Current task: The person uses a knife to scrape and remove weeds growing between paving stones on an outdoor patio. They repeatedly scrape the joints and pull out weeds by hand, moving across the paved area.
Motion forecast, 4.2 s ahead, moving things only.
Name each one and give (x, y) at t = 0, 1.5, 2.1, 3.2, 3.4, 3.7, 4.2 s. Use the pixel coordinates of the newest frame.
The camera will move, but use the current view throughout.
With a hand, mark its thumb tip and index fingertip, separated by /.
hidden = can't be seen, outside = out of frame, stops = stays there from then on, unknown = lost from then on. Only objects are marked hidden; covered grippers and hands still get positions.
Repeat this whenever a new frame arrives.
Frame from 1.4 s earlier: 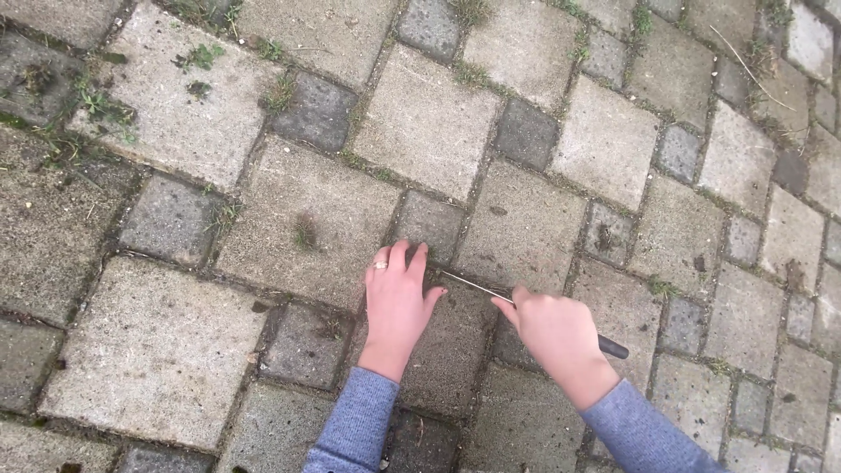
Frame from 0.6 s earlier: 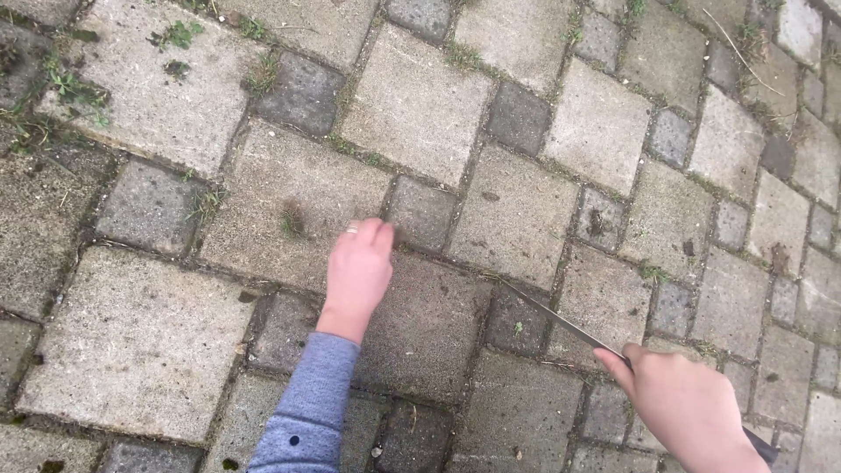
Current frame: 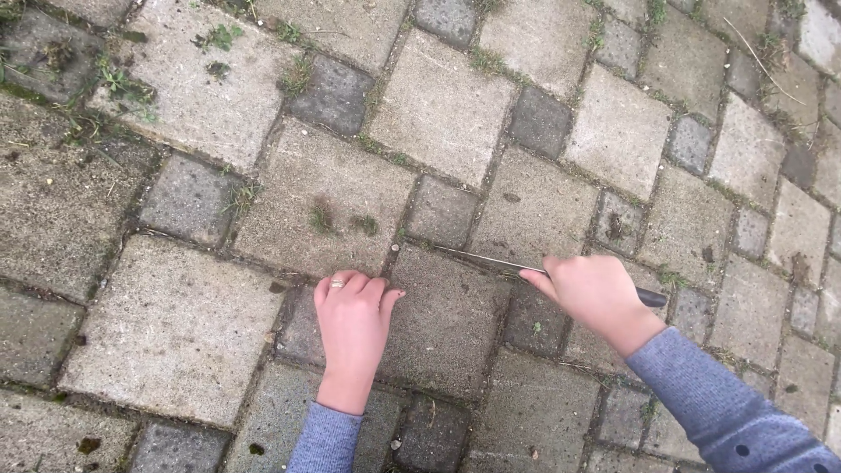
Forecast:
knife with black handle: (526, 267) (498, 281) (546, 326) (539, 353) (583, 317) (574, 300) (554, 282)
left hand: (398, 296)/(385, 285) (394, 280)/(392, 266) (409, 256)/(422, 241) (411, 264)/(423, 245) (403, 258)/(414, 249) (406, 257)/(413, 246) (430, 246)/(434, 233)
right hand: (527, 276)/(557, 283) (506, 269)/(532, 316) (568, 327)/(562, 379) (554, 362)/(571, 383) (601, 327)/(618, 344) (597, 306)/(619, 317) (570, 290)/(596, 303)

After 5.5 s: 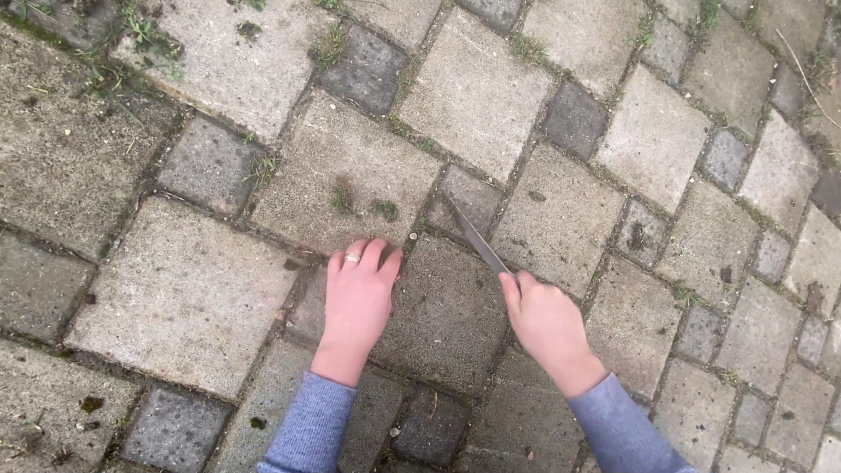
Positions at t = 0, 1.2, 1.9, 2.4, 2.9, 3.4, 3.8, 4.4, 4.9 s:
knife with black handle: (491, 258) (318, 327) (481, 289) (517, 313) (581, 379) (597, 463) (770, 417) outside outside
larger weed clump with soil: (342, 197) (342, 197) (587, 200) (589, 192) stops
left hand: (386, 273)/(396, 250) (403, 449)/(412, 423) (370, 401)/(369, 368) (419, 375)/(420, 344) (521, 374)/(525, 335) (554, 375)/(565, 334) outside/(626, 444) (618, 456)/(628, 451) (598, 437)/(610, 433)
right hand: (502, 275)/(510, 299) (343, 341)/(352, 335) (480, 319)/(488, 311) (519, 347)/(524, 336) (576, 406)/(579, 402) outside (769, 450)/(750, 465) outside outside

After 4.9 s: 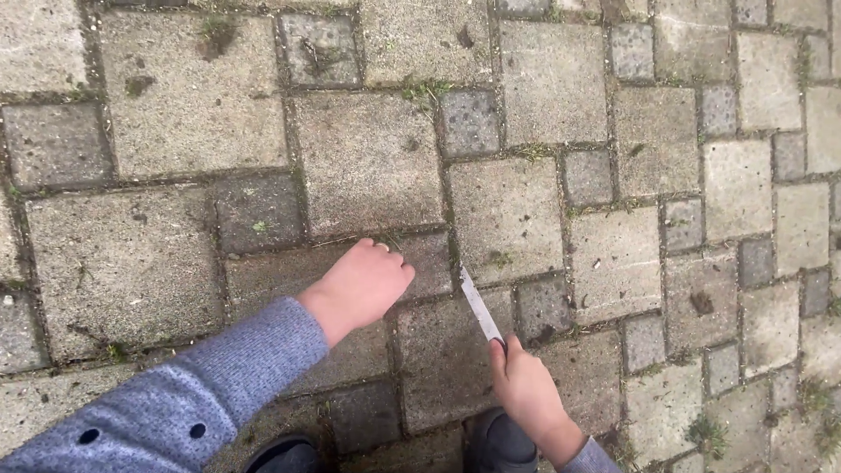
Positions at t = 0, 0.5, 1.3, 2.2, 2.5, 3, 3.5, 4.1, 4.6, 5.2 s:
knife with black handle: (485, 319) (493, 311) (479, 279) (525, 302) (565, 270) (566, 291) (599, 328) (571, 313) (581, 293) (611, 287)
dark strip of moss: (453, 247) (453, 247) (456, 223) (508, 247) (557, 212) (479, 168) stops
left hand: (377, 294)/(393, 282) (395, 278)/(415, 272) (423, 228)/(435, 202) (442, 193)/(454, 188) (446, 157)/(473, 143) (524, 212)/(551, 196) (572, 221)/(570, 222) (553, 196)/(565, 187) (558, 198)/(584, 187) (551, 201)/(569, 193)
right hand: (493, 343)/(495, 360) (501, 331)/(510, 356) (483, 299)/(488, 318) (531, 329)/(532, 345) (564, 296)/(568, 308) (561, 321)/(568, 324) (587, 354)/(586, 361) (576, 340)/(581, 351) (584, 312)/(591, 332) (620, 310)/(612, 319)

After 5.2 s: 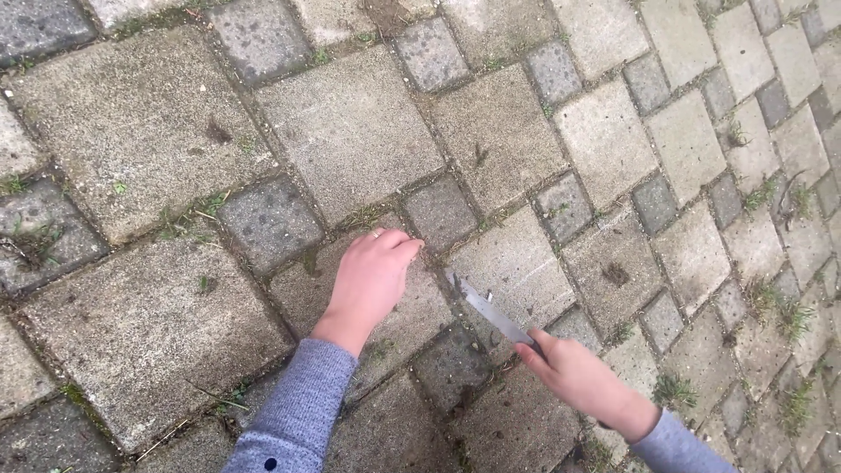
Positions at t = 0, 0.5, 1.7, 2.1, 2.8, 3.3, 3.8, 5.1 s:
knife with black handle: (506, 325) (506, 294) (459, 356) (379, 369) (301, 342) (294, 357) (299, 330) (393, 437)
left hand: (404, 265)/(421, 246) (408, 240)/(418, 233) (248, 353)/(235, 345) (146, 413)/(180, 396) (193, 410)/(201, 405) (181, 399)/(186, 387) (149, 425)/(158, 406) (238, 439)/(228, 409)
right hand: (519, 352)/(519, 358) (529, 312)/(534, 311) (451, 394)/(459, 394) (383, 415)/(395, 401) (304, 353)/(349, 313) (303, 369)/(334, 333) (305, 336)/(341, 301) (414, 465)/outside

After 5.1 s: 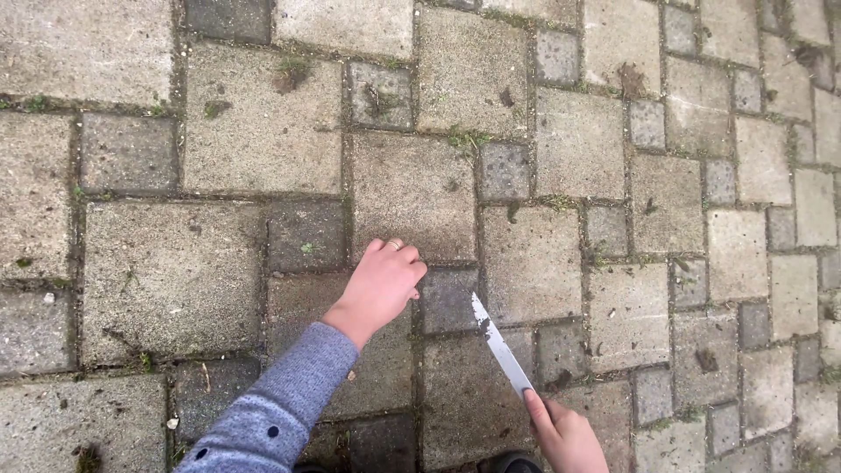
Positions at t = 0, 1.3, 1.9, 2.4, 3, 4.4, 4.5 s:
knife with black handle: (513, 368) (501, 399) (519, 404) (562, 404) (571, 371) (530, 396) (535, 386)
left hand: (416, 299)/(418, 275) (411, 354)/(414, 333) (385, 328)/(410, 303) (411, 336)/(433, 329) (431, 342)/(450, 337) (409, 336)/(431, 325) (405, 337)/(430, 325)
right hand: (528, 394)/(533, 434) (512, 433)/(514, 438) (530, 433)/(545, 446) (564, 426)/(567, 451) (588, 390)/(604, 385) (547, 420)/(571, 426) (550, 406)/(576, 407)

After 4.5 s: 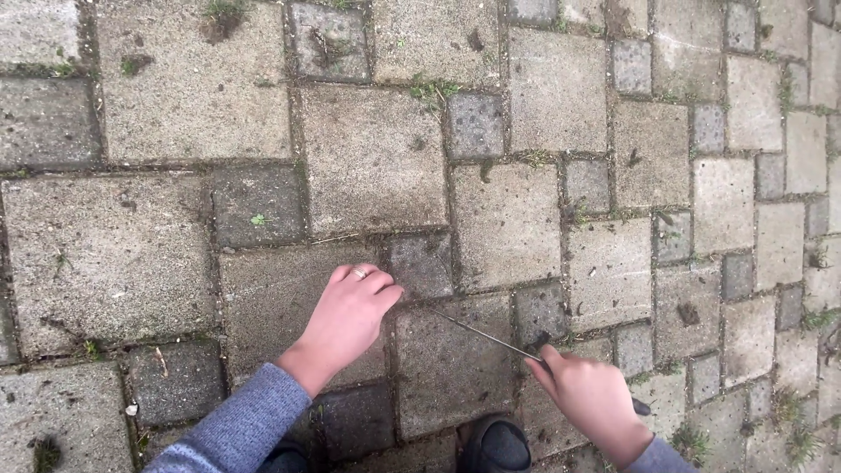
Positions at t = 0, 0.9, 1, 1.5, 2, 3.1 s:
knife with black handle: (513, 348) (520, 329) (522, 327) (493, 299) (477, 389) (437, 321)
left hand: (374, 307)/(400, 293) (371, 297)/(401, 286) (368, 302)/(397, 287) (375, 288)/(393, 285) (374, 311)/(400, 299) (299, 300)/(319, 298)
right hand: (527, 367)/(553, 367) (541, 343)/(563, 337) (542, 341)/(558, 326) (512, 304)/(529, 299) (497, 416)/(518, 416) (455, 362)/(463, 340)

